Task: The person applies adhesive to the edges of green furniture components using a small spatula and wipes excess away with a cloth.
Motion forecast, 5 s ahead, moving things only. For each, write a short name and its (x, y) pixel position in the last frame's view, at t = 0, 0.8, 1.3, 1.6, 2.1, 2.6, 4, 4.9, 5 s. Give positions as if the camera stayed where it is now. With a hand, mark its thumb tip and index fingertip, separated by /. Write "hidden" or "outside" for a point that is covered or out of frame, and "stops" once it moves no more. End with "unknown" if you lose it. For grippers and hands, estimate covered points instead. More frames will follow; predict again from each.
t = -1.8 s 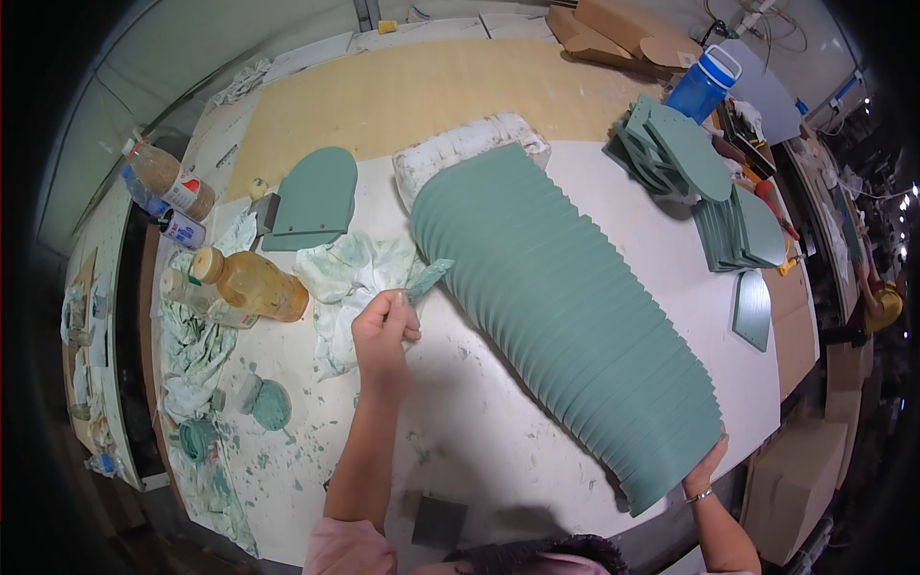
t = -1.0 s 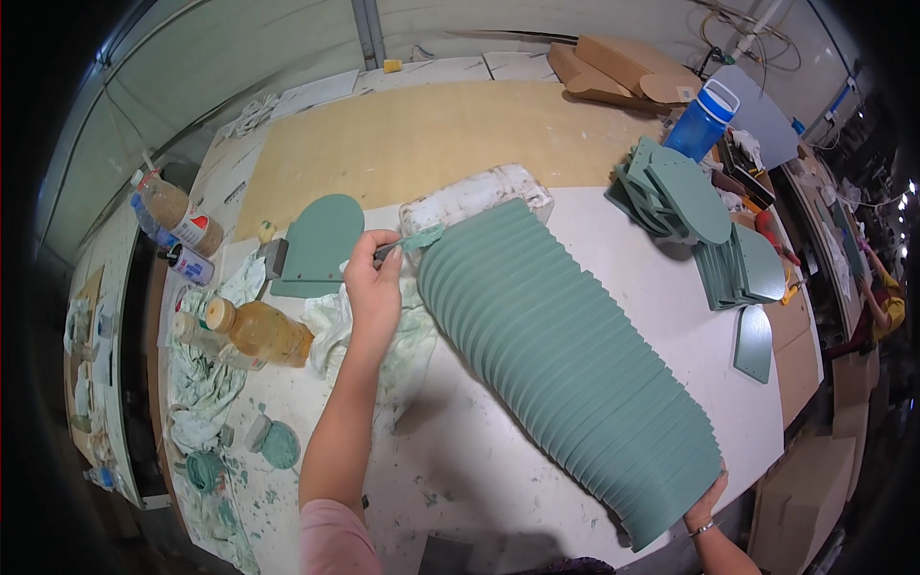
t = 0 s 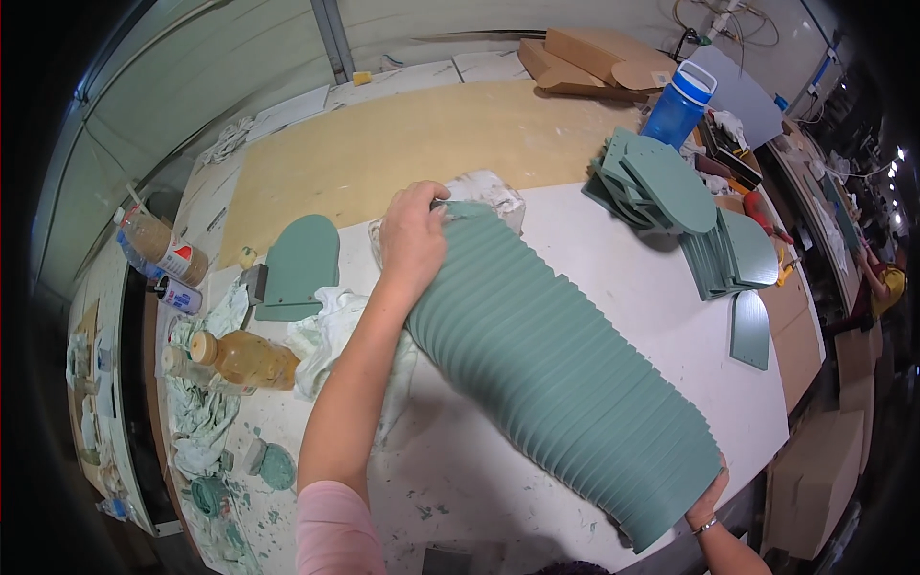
small spatula with green-coated blade: (454, 210) (432, 242) (445, 245) (461, 233) (424, 251) (464, 237) (426, 319) (435, 311) (449, 312)
left hand: (440, 211)/(442, 197) (413, 247)/(414, 236) (430, 246)/(431, 237) (444, 231)/(446, 220) (406, 259)/(408, 244) (447, 237)/(448, 228) (408, 320)/(408, 315) (416, 313)/(417, 308) (430, 314)/(432, 309)

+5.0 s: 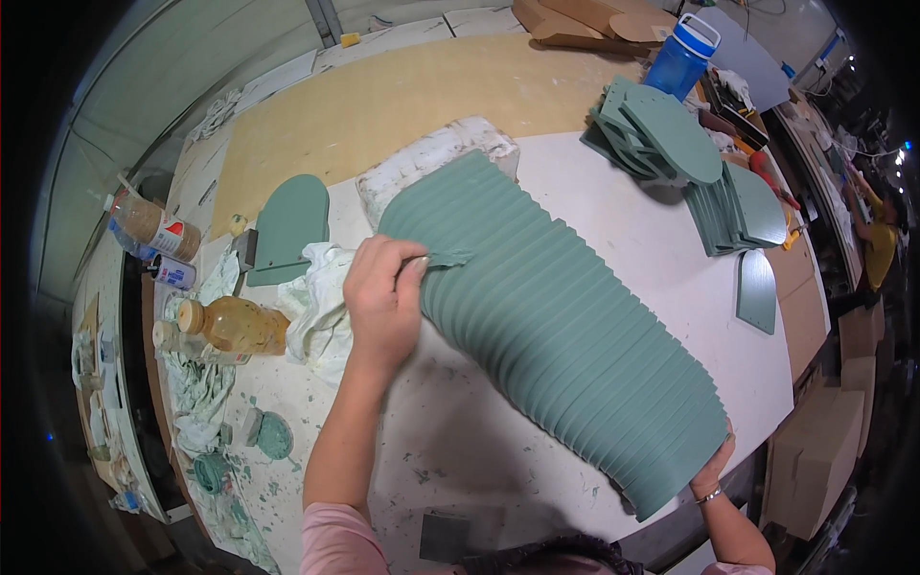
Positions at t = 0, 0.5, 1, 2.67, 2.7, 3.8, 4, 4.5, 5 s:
small spatula with green-coated blade: (438, 260) (469, 249) (469, 260) (526, 288) (536, 289) (592, 271) (590, 272) (579, 265) (547, 234)
long stack of green arched panels: (561, 325) (558, 327) (557, 329) (551, 335) (552, 337) (565, 360) stops
left hand: (419, 263)/(419, 257) (447, 249)/(450, 243) (446, 259)/(447, 255) (502, 290)/(502, 290) (511, 289)/(511, 289) (573, 264)/(570, 266) (571, 263)/(569, 267) (563, 256)/(556, 261) (528, 225)/(520, 231)

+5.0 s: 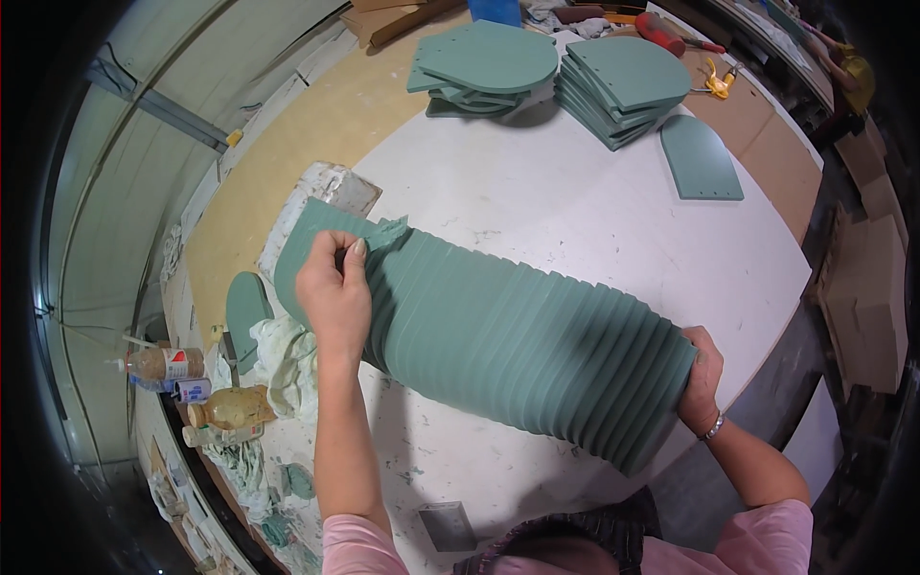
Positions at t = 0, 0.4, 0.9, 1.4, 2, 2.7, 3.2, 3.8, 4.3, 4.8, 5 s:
small spatula with green-coated blade: (378, 239) (375, 231) (380, 232) (378, 231) (519, 284) (415, 408) (476, 464) (580, 436) (587, 442) (370, 484) (315, 502)
long stack of green arched panels: (486, 333) (486, 333) (487, 333) (489, 334) (493, 334) (503, 337) (511, 348) (526, 356) (516, 350) (496, 317) (497, 288)
left hand: (355, 242)/(353, 250) (357, 235)/(353, 240) (365, 239)/(360, 241) (358, 238)/(356, 241) (483, 274)/(477, 280) (389, 405)/(386, 411) (453, 456)/(449, 458) (546, 424)/(544, 429) (558, 428)/(556, 437) (371, 483)/(372, 486) (319, 499)/(322, 501)
right hand: (700, 347)/(675, 342) (701, 348)/(675, 342) (702, 347)/(676, 342) (699, 350)/(675, 341) (697, 343)/(670, 339) (684, 338)/(672, 328) (667, 399)/(631, 300) (667, 402)/(629, 307) (670, 393)/(632, 306) (680, 373)/(650, 294) (689, 361)/(660, 285)

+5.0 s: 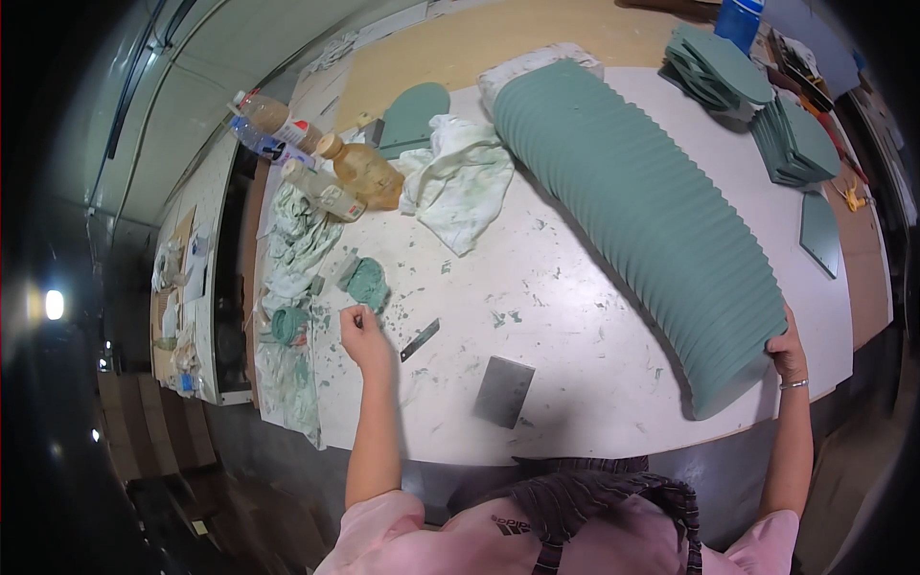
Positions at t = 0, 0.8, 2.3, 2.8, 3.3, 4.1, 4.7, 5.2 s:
small spatula with green-coated blade: (367, 306) (574, 235) (554, 248) (352, 301) (364, 299) stops
stained white wiping cloth: (457, 180) (457, 180) (457, 180) (457, 180) (457, 180) (679, 277) (617, 348) (661, 306)
long stack of green arched panels: (654, 216) (650, 219) (649, 216) (660, 209) (657, 210) (657, 222) (679, 251) (683, 253)
left hand: (367, 310)/(368, 313) (558, 243)/(555, 243) (534, 257)/(534, 257) (354, 302)/(353, 306) (459, 221)/(428, 184) (704, 335)/(737, 327) (607, 357)/(626, 347) (663, 313)/(684, 289)
right hand: (765, 347)/(761, 289) (762, 349)/(758, 293) (764, 350)/(760, 292) (774, 355)/(775, 305) (767, 353)/(767, 300) (750, 346)/(743, 279) (741, 350)/(735, 272) (736, 353)/(736, 271)

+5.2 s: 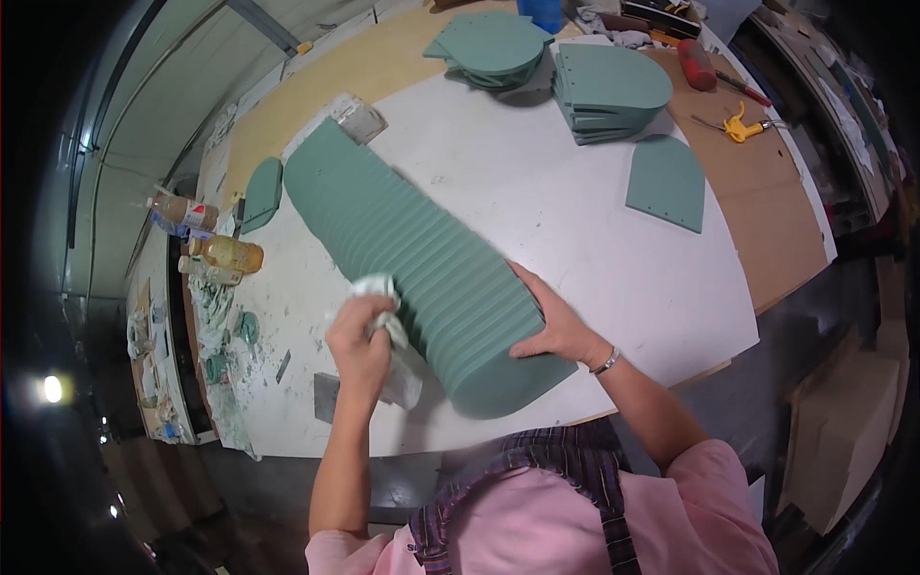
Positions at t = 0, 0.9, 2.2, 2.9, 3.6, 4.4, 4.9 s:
stained white wiping cloth: (385, 323) (387, 373) (390, 227) (358, 263) (342, 201) (341, 275) (359, 288)
long stack of green arched panels: (420, 266) (414, 269) (403, 251) stops
left hand: (381, 330)/(394, 307) (372, 369)/(376, 352) (450, 207)/(446, 185) (353, 283)/(362, 262) (388, 185)/(401, 171) (348, 286)/(344, 265) (354, 265)/(347, 262)
right hand: (511, 352)/(513, 262) (509, 355)/(503, 272) (459, 274)/(459, 219) (452, 272)/(459, 225) (408, 242)/(418, 208) (419, 236)/(429, 208) (412, 232)/(423, 208)

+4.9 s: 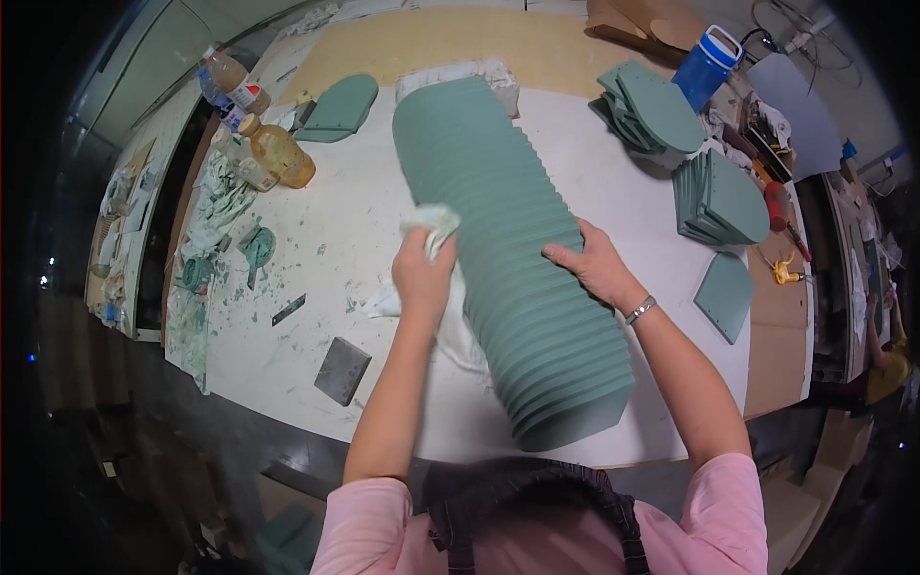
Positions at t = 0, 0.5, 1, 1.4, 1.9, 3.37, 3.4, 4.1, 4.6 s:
stained white wiping cloth: (440, 267) (440, 262) (449, 257) (444, 312) (449, 326) (473, 385) (460, 384) (491, 152) (462, 183)
long stack of green arched panels: (515, 256) (517, 256) (522, 257) (519, 258) (525, 263) (526, 283) (523, 283) (528, 266) (513, 248)
left hand: (448, 243)/(440, 235) (455, 273)/(459, 251) (462, 248)/(463, 236) (447, 297)/(445, 289) (444, 325)/(440, 296) (475, 365)/(503, 344) (446, 367)/(472, 344) (467, 128)/(498, 114) (448, 174)/(468, 167)
right hand: (547, 248)/(551, 225) (551, 247)/(555, 227) (554, 248)/(561, 226) (548, 249)/(555, 228) (552, 247)/(558, 227) (583, 395)/(605, 331) (579, 395)/(603, 330) (570, 269)/(591, 221) (513, 219)/(534, 198)

